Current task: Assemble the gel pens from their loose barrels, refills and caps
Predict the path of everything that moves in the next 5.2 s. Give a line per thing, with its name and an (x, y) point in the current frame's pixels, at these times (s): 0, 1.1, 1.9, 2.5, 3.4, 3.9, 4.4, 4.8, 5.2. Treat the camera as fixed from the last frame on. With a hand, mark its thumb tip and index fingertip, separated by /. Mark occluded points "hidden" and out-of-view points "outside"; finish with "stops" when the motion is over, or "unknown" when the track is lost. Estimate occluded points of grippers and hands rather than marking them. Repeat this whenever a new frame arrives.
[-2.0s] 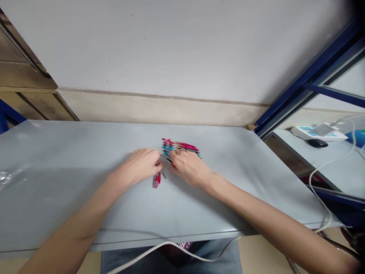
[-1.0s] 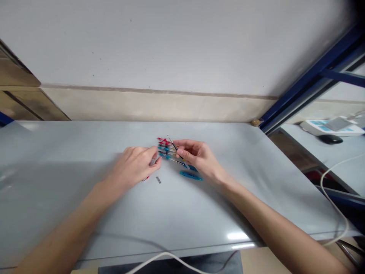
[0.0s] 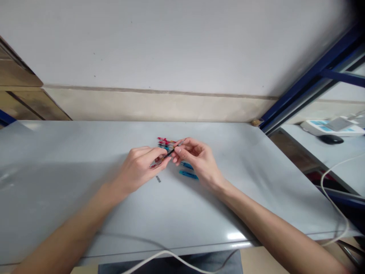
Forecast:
clear pen barrel with pink clip: (154, 164) (150, 156) (149, 158) (150, 159) hidden hidden hidden hidden hidden
black ink refill: (169, 154) (165, 142) (164, 147) (165, 150) (166, 148) (167, 148) (167, 151) stops
small metal spring: (159, 179) (159, 179) (184, 140) (178, 146) (183, 143) (178, 147) (175, 147) (179, 145) (181, 147)
left hand: (167, 158)/(166, 159) (161, 148)/(164, 146) (163, 149)/(162, 154) (163, 150)/(164, 154) (159, 151)/(170, 150) (161, 152)/(172, 147) (160, 154)/(172, 150) stops
right hand: (176, 147)/(176, 151) (162, 170)/(160, 162) (185, 140)/(184, 141) (181, 144)/(180, 145) (182, 142)/(181, 143) (178, 147)/(179, 149) (177, 147)/(176, 148) (180, 145)/(181, 146) (181, 145)/(184, 148)

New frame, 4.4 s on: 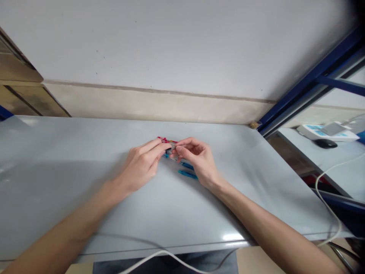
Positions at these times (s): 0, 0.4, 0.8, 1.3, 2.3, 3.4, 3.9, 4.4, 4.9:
clear pen barrel with pink clip: hidden hidden hidden (142, 159) (142, 163) (143, 162) (151, 159) hidden hidden
black ink refill: (168, 150) (167, 149) (168, 150) (166, 156) (167, 162) (166, 159) (162, 156) hidden hidden
small metal spring: (176, 146) (179, 145) (181, 146) (171, 154) hidden hidden hidden hidden hidden
blue pen grip section: (189, 174) (189, 174) (189, 174) (189, 174) (186, 165) (177, 158) (174, 158) (178, 158) (178, 159)
left hand: (161, 153)/(172, 149) (160, 152)/(172, 149) (163, 152)/(174, 149) (169, 160)/(169, 158) (168, 162)/(170, 166) (169, 160)/(176, 156) (161, 156)/(176, 141) (172, 160)/(175, 158) (173, 163)/(175, 159)
right hand: (178, 146)/(177, 147) (181, 144)/(181, 145) (182, 145)/(184, 147) (169, 153)/(175, 164) (185, 166)/(190, 170) (178, 159)/(175, 159) (177, 161)/(168, 158) (180, 149)/(182, 164) (177, 151)/(186, 169)

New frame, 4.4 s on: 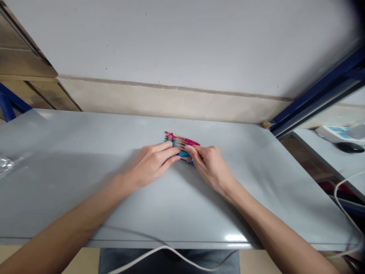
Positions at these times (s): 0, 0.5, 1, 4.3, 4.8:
blue pen grip section: (184, 155) (184, 156) (185, 155) (191, 168) (191, 168)
right hand: (186, 146)/(188, 161) (183, 148)/(192, 166) (187, 144)/(193, 164) outside (190, 146)/(194, 150)

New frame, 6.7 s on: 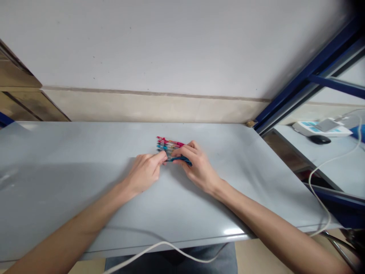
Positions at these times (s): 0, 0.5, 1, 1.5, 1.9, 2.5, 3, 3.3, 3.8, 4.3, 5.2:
clear pen barrel with pink clip: (161, 161) (159, 162) hidden hidden hidden (157, 188) (158, 187) (161, 187) stops
black ink refill: hidden (169, 161) (171, 157) (170, 148) (172, 156) (182, 187) (182, 187) (178, 187) (172, 188) (173, 183) (173, 183)
blue pen grip section: (182, 159) (178, 160) (189, 154) (200, 149) (197, 155) (192, 166) (187, 175) (184, 177) (181, 180) (183, 177) (187, 171)
left hand: (157, 162)/(162, 167) (157, 162)/(162, 167) (166, 158)/(171, 157) (159, 152)/(162, 156) (169, 160)/(167, 168) (164, 167)/(164, 169) (165, 167)/(165, 167) (166, 166)/(166, 168) (164, 168)/(167, 164) (163, 169)/(168, 163) (165, 166)/(168, 163)
right hand: (174, 159)/(171, 158) (172, 161)/(171, 162) (177, 158)/(170, 157) (191, 144)/(193, 154) (175, 165)/(173, 171) (171, 182)/(172, 190) (172, 179)/(171, 185) (170, 184)/(171, 184) (171, 181)/(168, 188) (173, 183)/(167, 191) (180, 169)/(176, 168)

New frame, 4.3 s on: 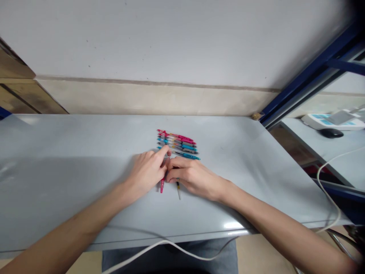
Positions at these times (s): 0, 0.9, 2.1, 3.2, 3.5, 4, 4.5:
blue pen grip section: (185, 171) (188, 165) (190, 187) stops
blue pen grip section: (191, 157) hidden hidden hidden (176, 149) (178, 152) hidden
blue-clip pen barrel with refill: (174, 152) hidden (171, 149) (166, 143) (163, 150) (166, 153) (167, 153)
left hand: (163, 163)/(169, 157) (166, 160)/(169, 157) (167, 149)/(175, 145) (155, 146)/(168, 142) (152, 155)/(167, 152) (158, 157)/(168, 158) (168, 153)/(166, 159)
right hand: (173, 177)/(167, 185) (181, 163)/(177, 162) (180, 152)/(180, 153) (173, 145)/(172, 147) (174, 151)/(171, 147) (177, 152)/(171, 153) (179, 151)/(173, 152)

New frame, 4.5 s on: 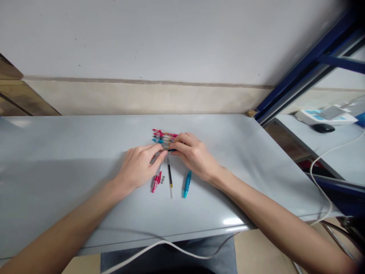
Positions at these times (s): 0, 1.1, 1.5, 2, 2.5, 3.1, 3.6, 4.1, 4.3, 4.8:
blue pen grip section: hidden hidden (177, 171) (178, 173) (184, 156) (203, 182) (193, 183) (193, 187) (193, 187) (186, 181)
blue-clip pen barrel with refill: (162, 152) (155, 145) (157, 147) stops
left hand: (163, 153)/(161, 158) (156, 146)/(157, 153) stops
right hand: (174, 150)/(168, 151) (164, 169)/(164, 177) (164, 175)/(162, 180) (162, 179)/(164, 185) (171, 160)/(174, 163) (196, 163)/(199, 169) (194, 164)/(197, 169) unknown

